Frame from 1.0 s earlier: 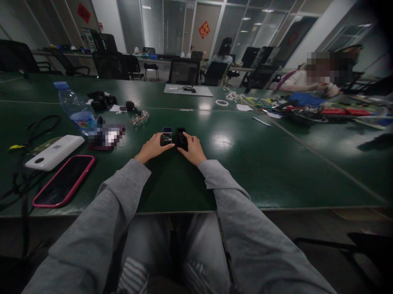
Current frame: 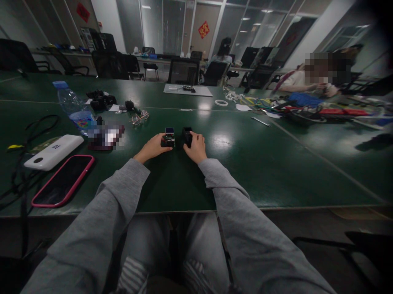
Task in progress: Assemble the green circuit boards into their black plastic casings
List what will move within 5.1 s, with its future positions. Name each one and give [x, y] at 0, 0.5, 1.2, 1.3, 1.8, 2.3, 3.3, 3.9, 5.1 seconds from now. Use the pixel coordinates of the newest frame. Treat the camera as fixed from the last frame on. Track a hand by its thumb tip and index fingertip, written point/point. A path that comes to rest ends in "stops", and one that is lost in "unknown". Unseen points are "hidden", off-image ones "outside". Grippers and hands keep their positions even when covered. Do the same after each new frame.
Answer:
green circuit board with small display: [168, 136] [170, 134] [166, 134] [165, 130] [160, 128] [164, 132] [165, 133] [164, 140] [312, 139]
black plastic casing: [187, 137] [186, 137] [186, 134] [186, 131] [185, 130] [188, 126] [187, 135] [187, 138] [192, 141]
right hand: [185, 145]/[190, 132] [185, 144]/[189, 133] [187, 140]/[191, 129] [188, 133]/[191, 128] [187, 132]/[191, 124] [194, 135]/[189, 121] [190, 129]/[188, 130] [186, 136]/[192, 133] [292, 135]/[311, 128]

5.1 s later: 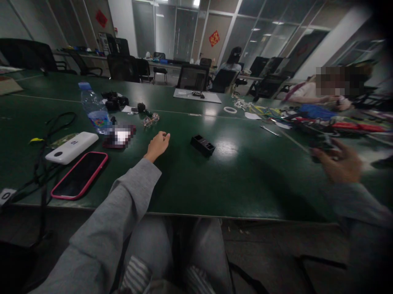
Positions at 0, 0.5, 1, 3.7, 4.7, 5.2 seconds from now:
green circuit board with small display: [327, 152] [339, 167] [354, 188] hidden hidden [186, 137]
black plastic casing: [203, 145] [203, 145] [203, 145] [291, 157] [173, 143] [189, 140]
left hand: [169, 134]/[167, 135] [171, 136]/[168, 137] [170, 136]/[168, 136] [171, 139]/[169, 139] [172, 134]/[169, 139] [177, 127]/[180, 122]

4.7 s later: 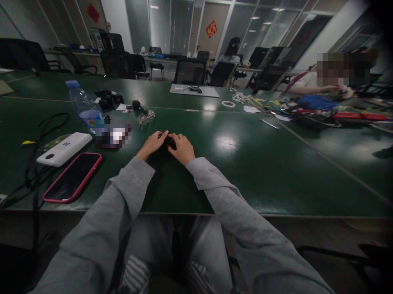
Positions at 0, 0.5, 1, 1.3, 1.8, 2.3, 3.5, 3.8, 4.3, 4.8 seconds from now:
black plastic casing: [168, 141] [184, 137] [182, 135] [178, 135] stops
left hand: [167, 131]/[165, 137] [171, 124]/[174, 119] [176, 129]/[176, 128] [173, 128]/[173, 132] [173, 132]/[172, 127] [174, 137]/[174, 128] stops
right hand: [169, 146]/[169, 136] [186, 130]/[183, 131] unknown

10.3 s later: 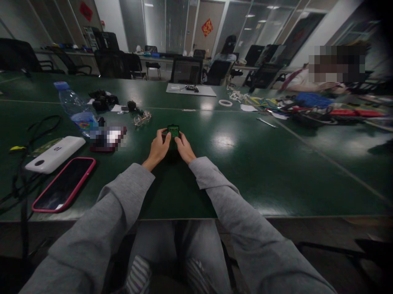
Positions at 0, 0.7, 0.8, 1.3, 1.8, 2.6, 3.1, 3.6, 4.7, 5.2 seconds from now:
left hand: [169, 134]/[167, 130] [172, 136]/[169, 130] [172, 136]/[169, 130] [173, 136]/[169, 130] [172, 134]/[168, 129] [172, 136]/[169, 129] [172, 136]/[169, 129] [168, 133]/[166, 130] [178, 139]/[174, 131] [176, 138]/[172, 130]

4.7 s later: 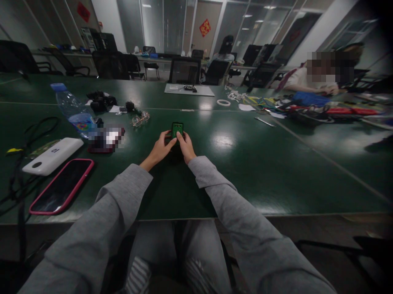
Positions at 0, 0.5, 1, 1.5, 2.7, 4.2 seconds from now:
green circuit board with small display: [177, 132] [174, 131] [172, 130] [172, 130] [172, 133] [172, 143]
black plastic casing: [177, 133] [174, 131] [172, 130] [172, 130] [172, 133] [172, 141]
left hand: [176, 139]/[172, 131] [174, 138]/[170, 130] [174, 139]/[169, 130] [174, 141]/[168, 127] [172, 138]/[169, 132] [173, 147]/[172, 145]
right hand: [178, 132]/[178, 130] [175, 133]/[176, 128] [175, 135]/[174, 129] [173, 139]/[175, 127] [172, 139]/[175, 128] [171, 145]/[172, 142]

